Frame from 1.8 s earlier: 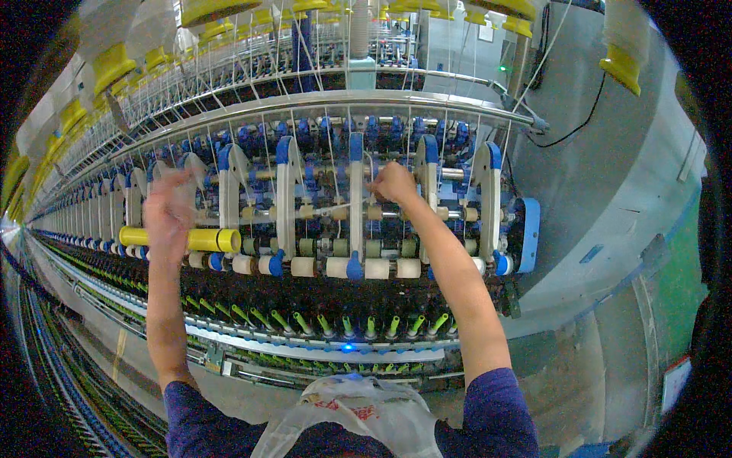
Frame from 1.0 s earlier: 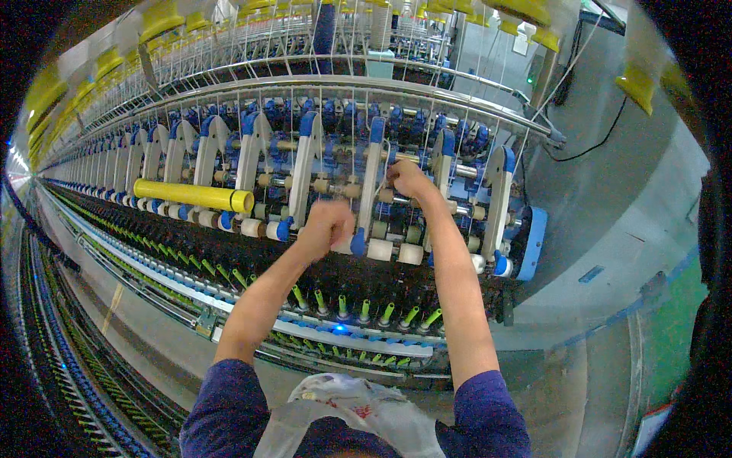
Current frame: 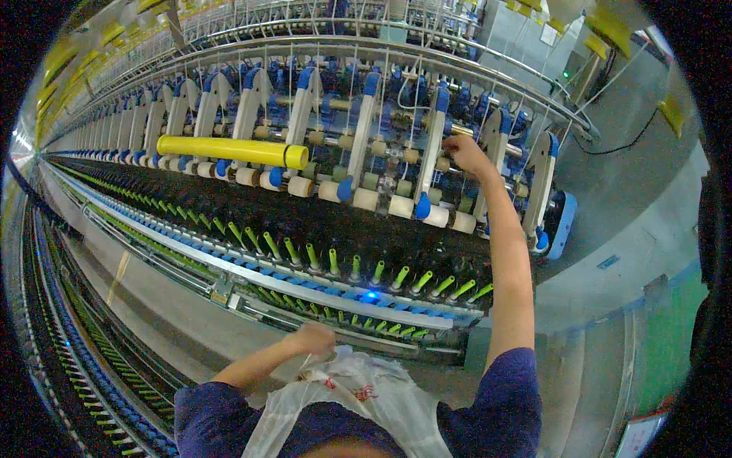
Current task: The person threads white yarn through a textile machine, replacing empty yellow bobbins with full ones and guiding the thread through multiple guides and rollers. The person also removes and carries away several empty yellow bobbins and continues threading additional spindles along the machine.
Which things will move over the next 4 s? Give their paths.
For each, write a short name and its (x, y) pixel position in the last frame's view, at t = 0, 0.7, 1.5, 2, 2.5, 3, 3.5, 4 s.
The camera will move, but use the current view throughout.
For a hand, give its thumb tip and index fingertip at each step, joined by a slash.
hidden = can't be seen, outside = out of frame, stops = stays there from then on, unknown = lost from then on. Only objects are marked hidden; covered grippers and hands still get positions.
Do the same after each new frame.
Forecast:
green spindle tube with white yarn: (399, 278) (399, 278) (380, 276) (367, 270) (353, 248) (357, 253) (362, 313) (249, 303)
left hand: (333, 342)/(332, 336) (399, 184)/(390, 152) (382, 285)/(375, 275) (342, 233)/(355, 227) (345, 245)/(354, 234) (353, 255)/(356, 238) (361, 292)/(375, 299) (253, 297)/(252, 287)
right hand: (453, 152)/(443, 146) (450, 224)/(449, 212) (356, 327)/(354, 323) (392, 314)/(407, 293) (392, 286)/(388, 275) (375, 273)/(375, 257) (405, 242)/(402, 250) (381, 307)/(377, 294)

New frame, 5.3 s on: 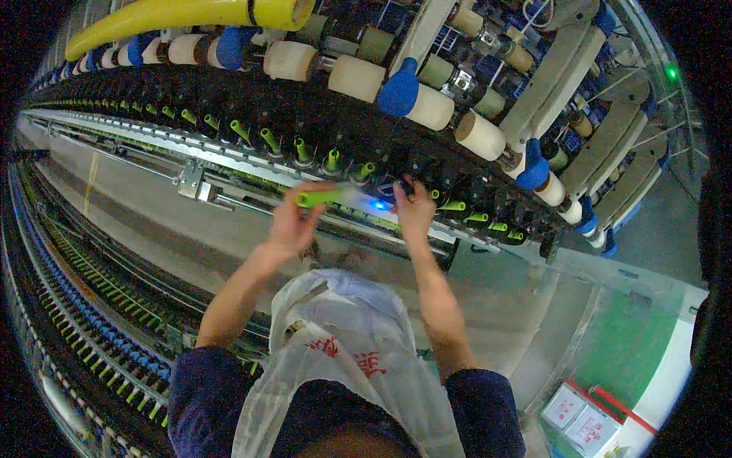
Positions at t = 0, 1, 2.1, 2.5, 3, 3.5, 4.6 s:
green spindle tube with white yarn: (337, 198) (412, 187) stops
left hand: (322, 204)/(320, 183) (359, 222)/(358, 223) (430, 161)/(421, 139) (564, 196)/(570, 185) unknown
right hand: (398, 185)/(405, 180) (464, 183)/(452, 183) (502, 97)/(508, 98) unknown

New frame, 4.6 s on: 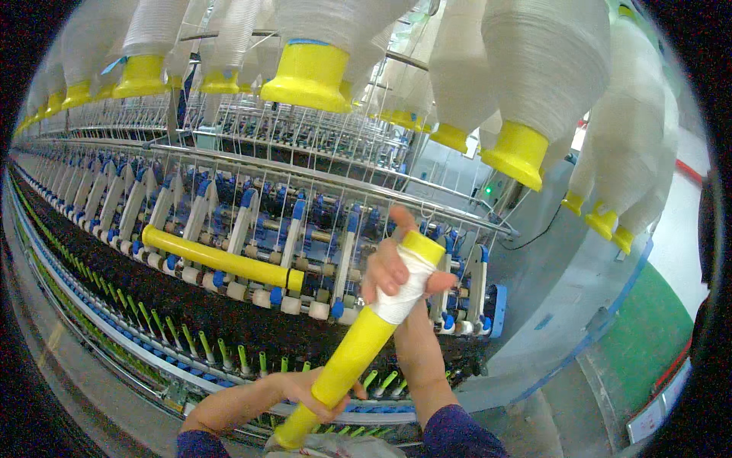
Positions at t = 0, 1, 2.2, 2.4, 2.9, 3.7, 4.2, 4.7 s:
yellow bobbin tube: (360, 341) (333, 350) (239, 243) stops
wad of leftover white roving: (403, 286) (391, 275) (387, 289) (296, 320) hidden hidden hidden hidden
full white roving bobbin: hidden hidden hidden (315, 26) (315, 26) (408, 136) (452, 293) (485, 137)
left hand: (340, 400)/(354, 375) (316, 393)/(321, 375) (238, 255)/(231, 224) (307, 319)/(308, 298) (298, 388)/(295, 396) (469, 288)/(493, 260) (560, 326)/(566, 315) (479, 260)/(473, 260)
right hand: (460, 281)/(404, 200) (397, 261)/(385, 241) (407, 293)/(395, 281) (287, 327)/(290, 309) (410, 316)/(412, 305) (350, 304)/(372, 276) (415, 375)/(426, 360) (457, 182)/(465, 173)

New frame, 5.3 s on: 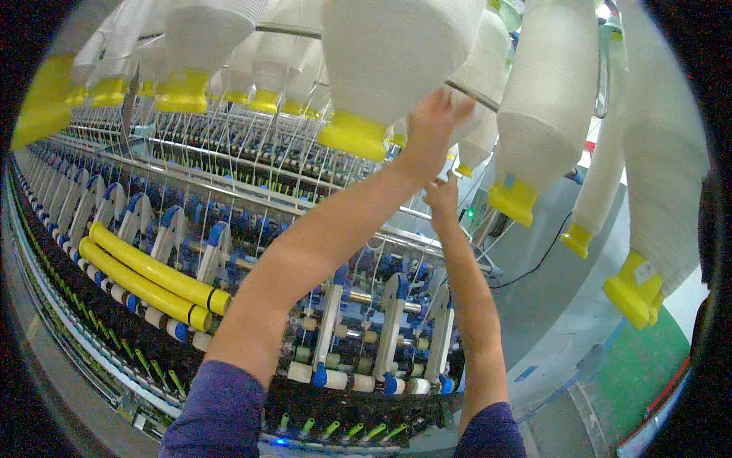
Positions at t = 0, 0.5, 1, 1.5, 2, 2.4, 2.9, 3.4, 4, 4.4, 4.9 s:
white roving strand: (448, 155) (436, 160) (401, 218) (392, 237) (399, 276) (406, 296) (387, 298) (380, 300) (369, 381) (278, 437) (111, 429)
left hand: (469, 106)/(463, 106) (421, 240)/(413, 202) (388, 263)/(385, 245) (387, 256)/(386, 247) (401, 275)/(398, 282) (400, 283)/(397, 289) (381, 309)/(375, 312) (363, 319)/(364, 316) (334, 457)/(337, 448) (225, 399)/(298, 413) (91, 412)/(96, 422)
right hand: (424, 179)/(446, 170) (439, 177)/(427, 175) (414, 211)/(408, 218) (390, 217)/(402, 224) (411, 279)/(400, 281) (420, 301)/(417, 302) (420, 321)/(410, 316) (427, 337)/(414, 333) outside/(345, 439) (267, 413)/(261, 400) (114, 447)/(98, 430)

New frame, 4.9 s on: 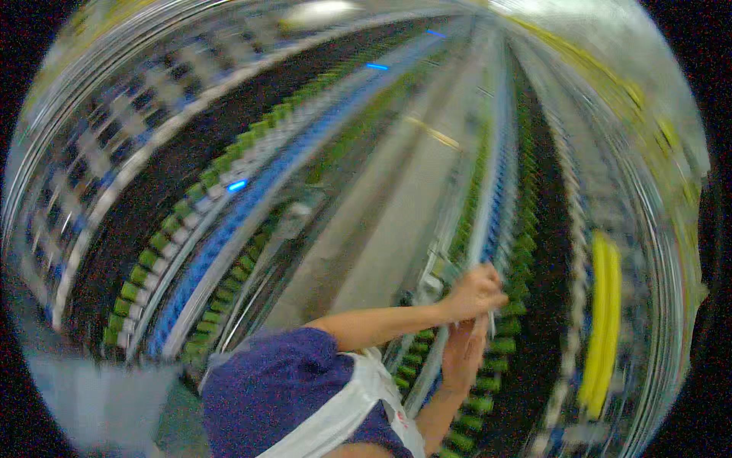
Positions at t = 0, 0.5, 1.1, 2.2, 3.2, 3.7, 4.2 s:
left hand: (505, 301)/(489, 297) (325, 290)/(312, 291) outside (107, 146)/(97, 133) outside outside (176, 49)/(172, 62)
right hand: (486, 332)/(481, 298) (418, 222)/(407, 221) (315, 133)/(308, 141) (160, 0)/outside outside outside outside

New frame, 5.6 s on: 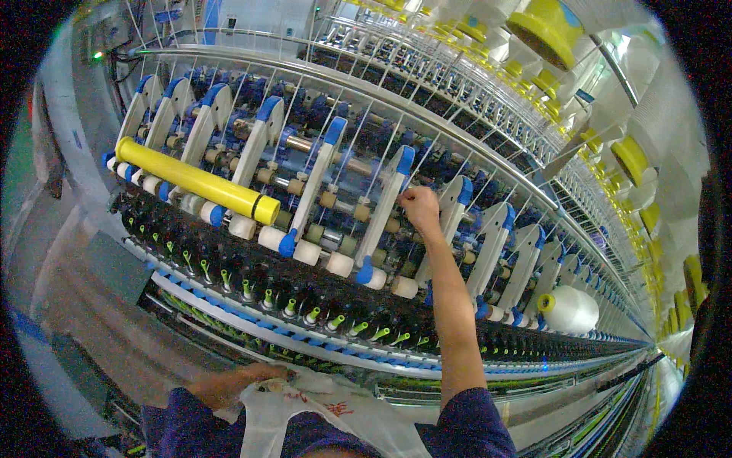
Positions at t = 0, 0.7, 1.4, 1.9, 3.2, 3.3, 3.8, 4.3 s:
white roving strand: (416, 172) (423, 175) (427, 181) (417, 171) (400, 167) stops
right hand: (399, 199)/(403, 199) (403, 204)/(406, 205) (406, 209)/(409, 210) (395, 208)/(400, 207) (375, 201)/(381, 200) stops

